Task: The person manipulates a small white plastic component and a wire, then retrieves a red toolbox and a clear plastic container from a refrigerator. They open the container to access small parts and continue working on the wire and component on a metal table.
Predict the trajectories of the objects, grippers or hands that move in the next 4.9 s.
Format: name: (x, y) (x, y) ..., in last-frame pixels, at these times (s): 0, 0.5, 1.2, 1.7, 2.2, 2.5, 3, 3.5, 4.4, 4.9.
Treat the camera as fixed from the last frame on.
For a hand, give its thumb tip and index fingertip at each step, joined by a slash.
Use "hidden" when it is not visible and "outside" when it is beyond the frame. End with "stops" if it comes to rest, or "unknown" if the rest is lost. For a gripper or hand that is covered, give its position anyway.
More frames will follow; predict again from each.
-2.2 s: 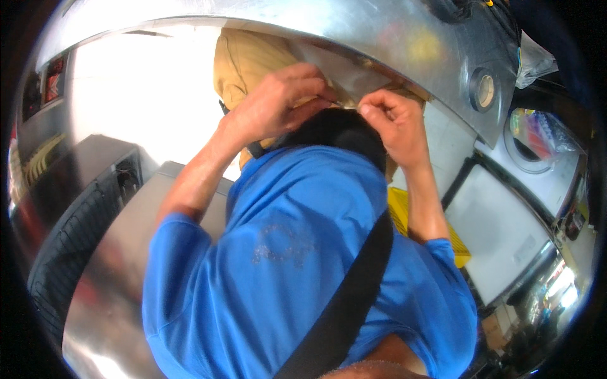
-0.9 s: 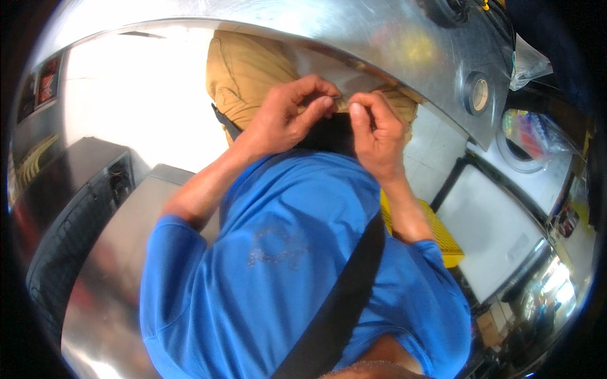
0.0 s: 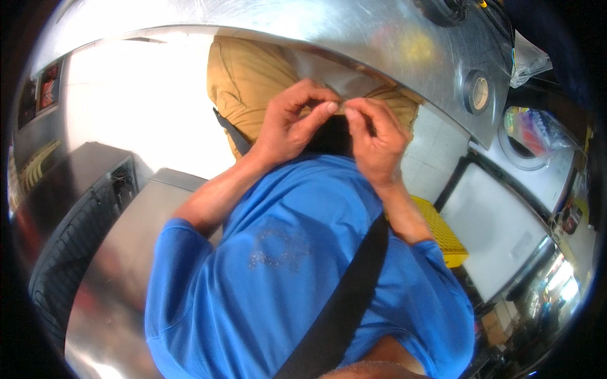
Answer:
small component with thin wire leads: (341, 106) (345, 106) (345, 109) (347, 110) (347, 111) (347, 111) (348, 112) (346, 112) (331, 125) (334, 136)
left hand: (334, 108)/(333, 103) (336, 110)/(341, 102) (337, 114)/(342, 105) (337, 115)/(342, 106) (337, 117)/(342, 107) (337, 117)/(342, 106) (337, 118)/(343, 107) (335, 118)/(341, 107) (319, 131)/(320, 109) (319, 138)/(318, 118)
right hand: (349, 109)/(354, 101) (353, 107)/(354, 104) (352, 107)/(348, 105) (354, 108)/(348, 109) (354, 109)/(347, 110) (354, 109)/(348, 110) (355, 110)/(349, 111) (351, 110)/(345, 110) (337, 128)/(337, 126) (342, 138)/(339, 140)

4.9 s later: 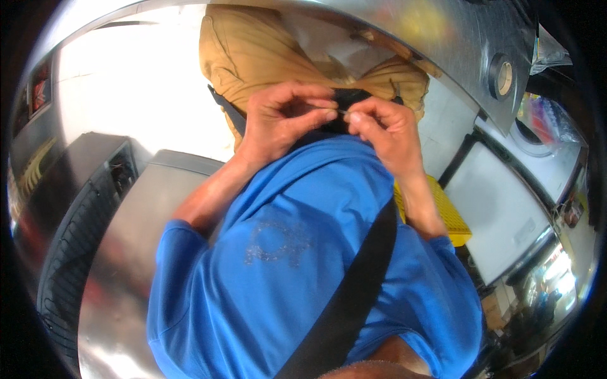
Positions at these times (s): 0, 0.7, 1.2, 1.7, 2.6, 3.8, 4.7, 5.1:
small component with thin wire leads: (342, 113) (342, 118) (343, 118) (340, 120) outside hidden hidden hidden
left hand: (326, 114)/(325, 92) (330, 118)/(327, 108) (331, 120)/(329, 110) (325, 118)/(327, 112) outside unknown

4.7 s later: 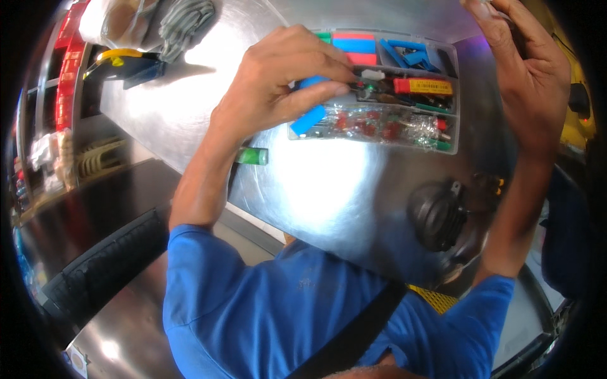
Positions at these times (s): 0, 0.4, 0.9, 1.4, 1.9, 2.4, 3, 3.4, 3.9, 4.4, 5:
clear plastic compartment box with hinged lid: (376, 91) (369, 94) (378, 92) (403, 95) (373, 93) (356, 92) (365, 90) (367, 88) (354, 85) (349, 92) (340, 93)
small clear bag of red parts: (375, 126) (375, 126) (384, 126) (394, 124) (395, 122) hidden hidden hidden hidden hidden hidden
left hand: (339, 91)/(343, 80) (330, 103)/(335, 79) (336, 153)/(354, 115) (352, 139)/(354, 113) (359, 125)/(370, 121) (365, 125)/(391, 112) (375, 123)/(397, 118) (377, 126)/(397, 106) (371, 115)/(412, 107) (371, 160)/(404, 140) (374, 158)/(362, 144)
right hand: (488, 15)/outside (483, 12)/outside outside (484, 7)/outside (481, 7)/outside (474, 0)/outside (495, 7)/outside (498, 9)/outside (483, 7)/outside (478, 15)/outside (478, 18)/outside

